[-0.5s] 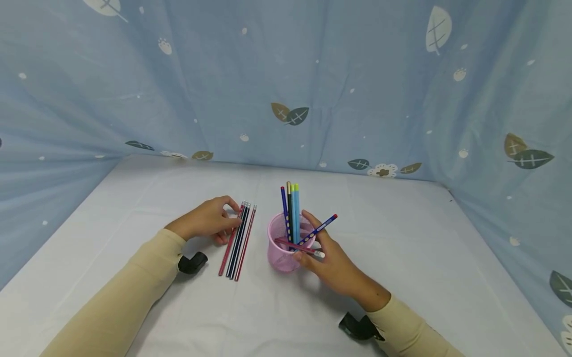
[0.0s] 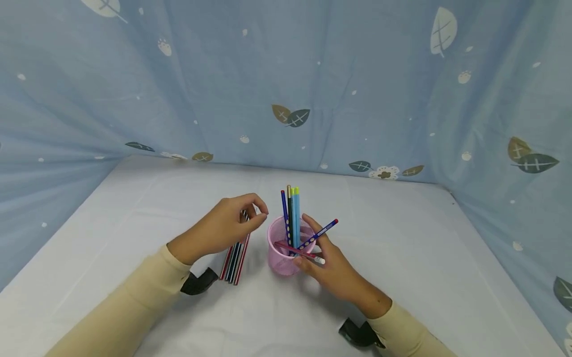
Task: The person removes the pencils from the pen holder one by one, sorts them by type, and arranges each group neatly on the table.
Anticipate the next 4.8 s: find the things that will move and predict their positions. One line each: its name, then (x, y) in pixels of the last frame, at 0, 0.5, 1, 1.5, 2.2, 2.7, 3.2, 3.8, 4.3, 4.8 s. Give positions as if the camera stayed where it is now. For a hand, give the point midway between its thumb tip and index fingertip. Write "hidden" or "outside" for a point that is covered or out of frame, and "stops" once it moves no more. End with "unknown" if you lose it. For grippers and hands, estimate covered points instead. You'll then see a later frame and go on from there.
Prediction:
red pencil with white eraser: (300, 253) (300, 253) (300, 253) (303, 257) (300, 258) (289, 253) (282, 229) (259, 199) (255, 195) (250, 200)
left hand: (264, 219) (286, 245) (289, 253) (290, 257) (289, 262) (283, 260) (279, 240) (260, 201) (254, 194) (248, 193)

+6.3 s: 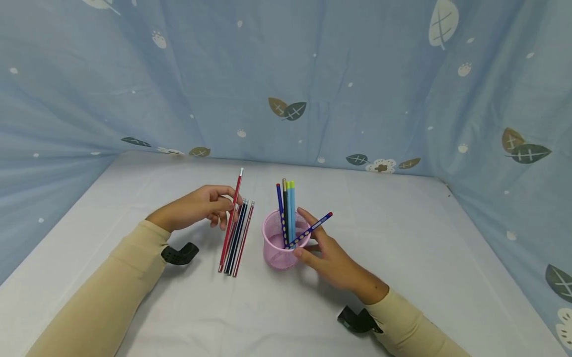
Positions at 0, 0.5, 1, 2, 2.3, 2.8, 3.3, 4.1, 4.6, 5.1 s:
red pencil with white eraser: (231, 217) (229, 222) (225, 222) (218, 225) (220, 227) (220, 237) (223, 237) (214, 260) stops
left hand: (233, 206) (230, 214) (228, 215) (221, 212) (225, 213) (229, 216) (232, 214) (272, 214) (277, 229) (278, 232)

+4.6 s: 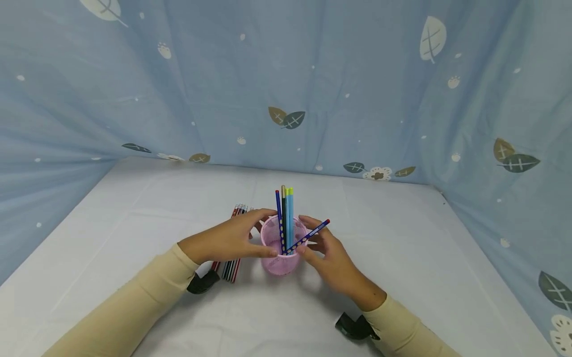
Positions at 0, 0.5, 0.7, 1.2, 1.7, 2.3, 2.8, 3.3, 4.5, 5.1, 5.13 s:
dark blue pencil with white dots and red end: (308, 236) (307, 238) (307, 238) (299, 234) (302, 231) (331, 215) (361, 204) (351, 212) (323, 237) (323, 250) (323, 250)
right hand: (294, 233) (302, 237) (302, 238) (294, 240) (299, 230) (334, 213) (365, 196) (355, 191) (315, 227) (311, 243) (311, 243)

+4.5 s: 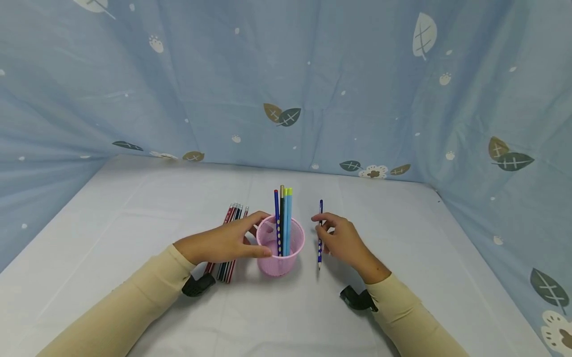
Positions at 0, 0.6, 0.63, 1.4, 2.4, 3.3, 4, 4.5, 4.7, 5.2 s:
dark blue pencil with white dots and red end: (320, 236) (320, 250) (321, 250) (322, 253) stops
light blue pencil with yellow end: (290, 221) (290, 221) (290, 221) (290, 221) (290, 221) (290, 222) (298, 219) (312, 211) (323, 204) (329, 203)
right hand: (312, 226) (308, 242) (308, 242) (309, 245) (295, 212) (286, 220) (294, 215) (312, 203) (323, 196) (329, 189)

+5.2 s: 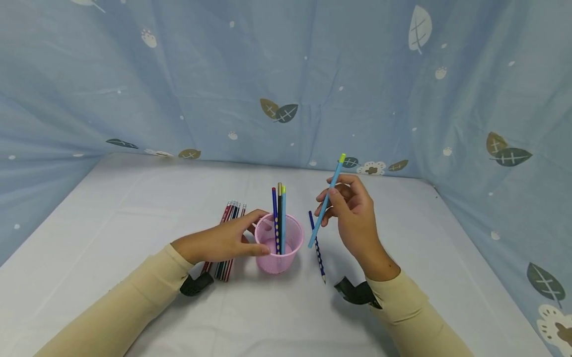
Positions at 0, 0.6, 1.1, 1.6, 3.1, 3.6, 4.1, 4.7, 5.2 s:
light blue pencil with yellow end: (327, 200) (318, 211) (317, 215) (318, 220) (320, 245) (320, 247) (321, 257) stops
right hand: (327, 185) (315, 191) (314, 194) (312, 199) (312, 223) (311, 223) (304, 215) (291, 216) (284, 222)

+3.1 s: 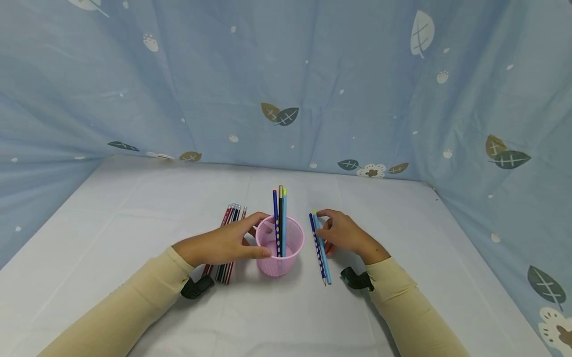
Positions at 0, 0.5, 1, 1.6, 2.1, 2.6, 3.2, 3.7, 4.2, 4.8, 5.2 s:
light blue pencil with yellow end: (322, 247) (322, 249) (324, 259) stops
light blue pencil with yellow end: (284, 223) (284, 223) (284, 223) (284, 223) (290, 227) (291, 226) (296, 223) (311, 210) (330, 201) (329, 207) (325, 221)
right hand: (313, 225) (312, 225) (305, 217) (292, 219) (285, 224) (287, 224) (294, 218) (314, 198) (336, 183) (326, 190) (319, 203)

